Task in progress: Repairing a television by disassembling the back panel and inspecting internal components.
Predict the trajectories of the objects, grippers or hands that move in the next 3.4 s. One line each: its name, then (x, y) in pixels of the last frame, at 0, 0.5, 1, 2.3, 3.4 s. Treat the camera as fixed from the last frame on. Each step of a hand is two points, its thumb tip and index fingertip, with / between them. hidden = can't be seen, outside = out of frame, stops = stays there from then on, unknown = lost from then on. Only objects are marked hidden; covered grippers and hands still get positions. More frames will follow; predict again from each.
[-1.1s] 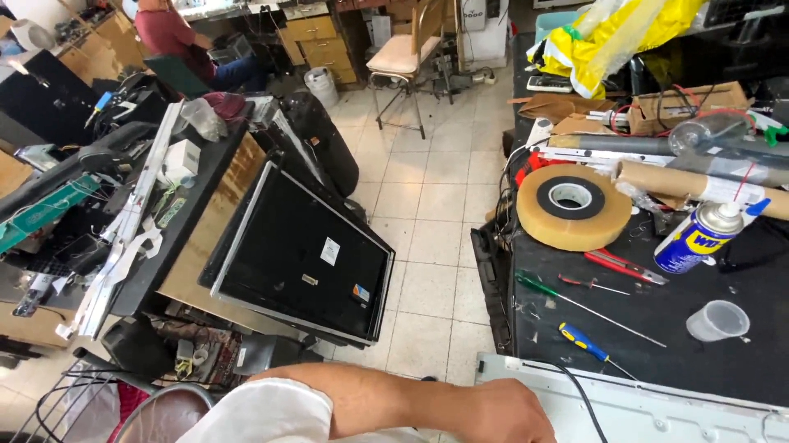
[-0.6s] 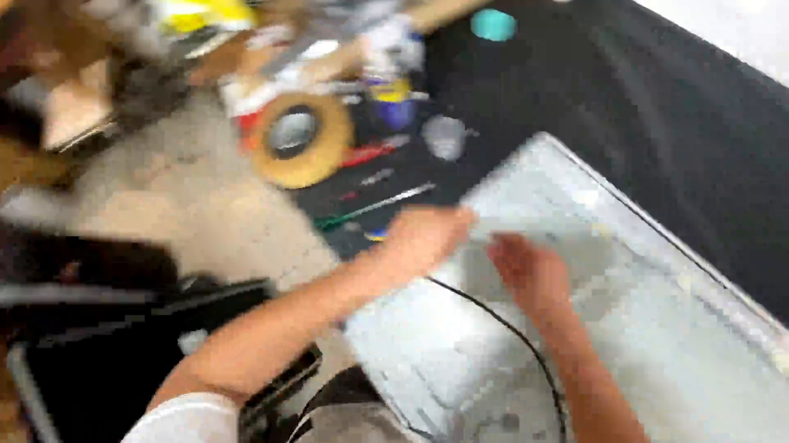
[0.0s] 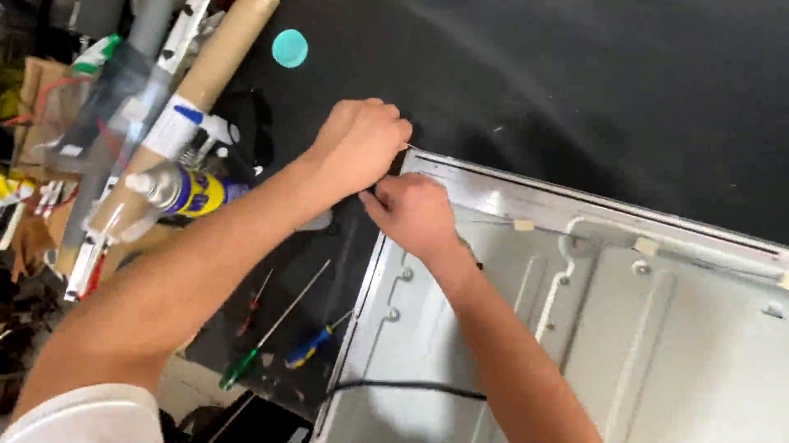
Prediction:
left hand: (399, 142)/(385, 149) (379, 151)/(376, 160) (378, 149)/(375, 162) (364, 143)/(366, 156) (362, 158)/(369, 163)

